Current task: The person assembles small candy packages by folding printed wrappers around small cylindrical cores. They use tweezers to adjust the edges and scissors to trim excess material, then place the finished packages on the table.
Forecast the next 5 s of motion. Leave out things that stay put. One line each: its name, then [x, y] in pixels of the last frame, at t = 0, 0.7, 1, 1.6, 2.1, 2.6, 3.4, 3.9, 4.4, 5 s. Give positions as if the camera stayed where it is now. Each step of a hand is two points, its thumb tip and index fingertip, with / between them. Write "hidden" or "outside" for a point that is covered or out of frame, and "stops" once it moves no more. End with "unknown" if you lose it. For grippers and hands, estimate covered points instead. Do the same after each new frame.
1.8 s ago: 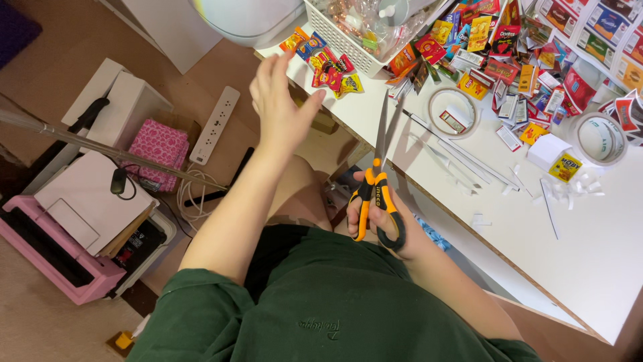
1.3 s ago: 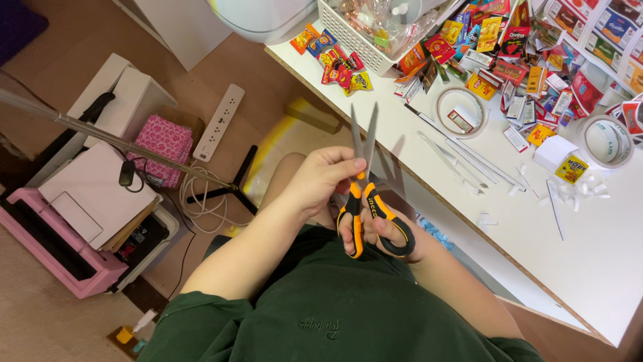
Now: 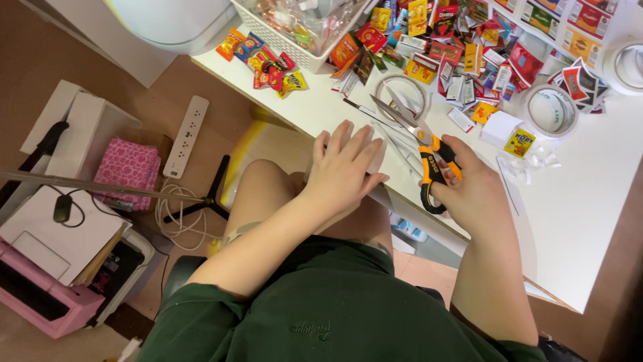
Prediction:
orange and black scissors: [426, 149] [438, 147] [441, 146] [465, 140] stops
orange wrapper: hidden hidden hidden hidden [348, 69] [355, 68] [349, 72] [355, 63] [365, 70] [365, 70]
left hand: [383, 174]/[379, 142] [427, 203]/[426, 168] [423, 180]/[415, 143] [358, 103]/[356, 82] [357, 104]/[349, 84] [354, 101]/[348, 72] [353, 106]/[347, 81] [360, 114]/[358, 86] [372, 119]/[365, 85] [372, 124]/[371, 86]
right hand: [433, 191]/[442, 141] [450, 180]/[456, 140] [456, 179]/[459, 141] [390, 128]/[391, 100] [366, 77]/[359, 67] [362, 81]/[366, 65] [389, 77]/[389, 51] [387, 73]/[393, 65] [393, 61]/[397, 56] [383, 68]/[386, 55]

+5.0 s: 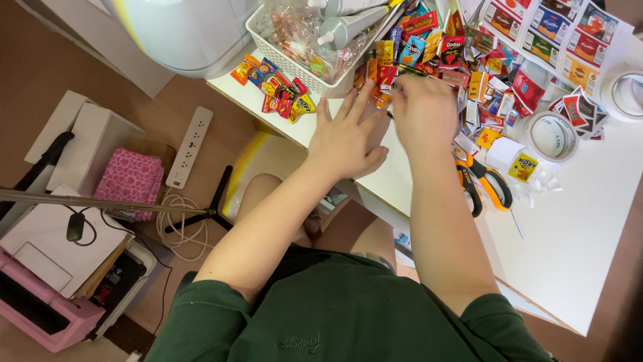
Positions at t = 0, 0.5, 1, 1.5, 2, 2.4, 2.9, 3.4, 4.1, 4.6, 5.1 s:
dark blue chips wrapper: hidden hidden hidden hidden [423, 95] [387, 101] [379, 111] [381, 117] [375, 115] [380, 119] [382, 111]
dark blue chips wrapper: hidden hidden hidden hidden hidden hidden [378, 105] [370, 104] [400, 100] [425, 82] hidden
left hand: [384, 149]/[383, 113] [379, 145]/[377, 114] [379, 142]/[378, 112] [378, 143]/[376, 116] [373, 139]/[375, 116] [385, 128]/[376, 91] [372, 112]/[373, 90] [363, 111]/[363, 91] [365, 115]/[366, 96] [370, 118]/[369, 104] [374, 117]/[370, 110]
right hand: [394, 94]/[398, 82] [454, 104]/[455, 87] [443, 87]/[446, 80] [443, 98]/[447, 81] [411, 86]/[412, 76] [394, 90]/[393, 81] [386, 105]/[387, 85] [393, 105]/[399, 81] [406, 107]/[412, 78] [435, 91]/[441, 75] [429, 85]/[426, 76]

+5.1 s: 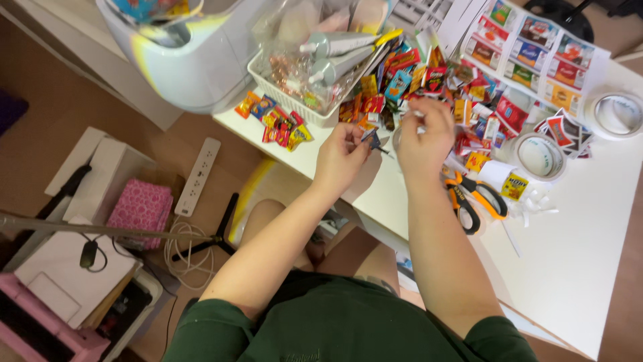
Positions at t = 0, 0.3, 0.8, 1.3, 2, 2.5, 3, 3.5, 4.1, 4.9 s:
light blue wrapper: [398, 85] [398, 85] hidden hidden [395, 114] [378, 130] [386, 123] [387, 121] [380, 122] [373, 135]
dark brown candy wrapper: hidden hidden hidden hidden hidden hidden hidden [385, 93] [356, 124] [351, 127]
left hand: [365, 144]/[361, 137] [369, 136]/[368, 123] [398, 85]/[405, 69] [407, 80]/[402, 78] [386, 106]/[398, 100] [418, 78]/[421, 66] [409, 79]/[410, 76] [377, 91]/[380, 82] [353, 131]/[356, 116] [352, 152]/[358, 146]
right hand: [413, 114]/[409, 106] [401, 119]/[398, 112] [408, 118]/[406, 114] [405, 117]/[405, 113] [391, 122]/[394, 112] [378, 138]/[383, 129] [388, 132]/[390, 120] [386, 126]/[391, 116] [377, 123]/[388, 115] [368, 148]/[383, 145]

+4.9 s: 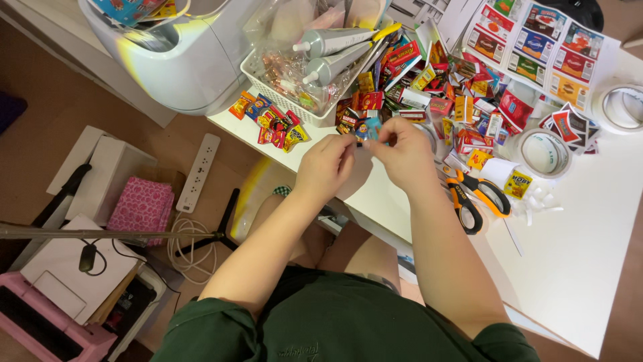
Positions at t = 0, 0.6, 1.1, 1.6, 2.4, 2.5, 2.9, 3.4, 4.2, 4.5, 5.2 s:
orange and black scissors: [461, 183] [461, 183] [461, 183] [461, 183] [473, 169] [476, 171] [474, 175] [472, 189] [467, 212] [479, 204] [476, 197]
thin white tape roll: [427, 139] [427, 139] [427, 139] [427, 139] [418, 139] [420, 138] [402, 129] [353, 156] [360, 173] [379, 180] [378, 180]
light blue wrapper: [370, 130] [369, 165] [370, 163] stops
left hand: [349, 149]/[355, 142] [368, 200]/[376, 178] [364, 203]/[365, 181] [388, 231]/[392, 218] [405, 145]/[406, 147] [408, 145]/[408, 144] [382, 148]/[389, 139] [332, 179]/[337, 171] [345, 199]/[348, 193] [372, 204]/[377, 201] [462, 239]/[443, 199]
right hand: [366, 143]/[381, 140] [387, 187]/[381, 168] [373, 178]/[375, 169] [423, 163]/[421, 152] [459, 156]/[472, 134] [463, 154]/[476, 133] [448, 156]/[464, 141] [439, 166]/[443, 156] [431, 194]/[430, 181] [443, 187]/[441, 175] [427, 177]/[429, 174]

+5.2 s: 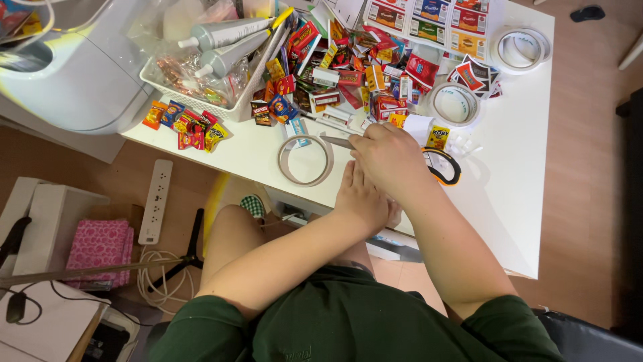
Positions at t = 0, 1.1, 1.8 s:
orange and black scissors: [397, 157] [417, 146] [422, 133]
left hand: [398, 200]/[377, 167] [402, 160]/[395, 155] [426, 166]/[415, 160]
right hand: [353, 150]/[356, 146] [390, 124]/[387, 109] [402, 116]/[402, 102]

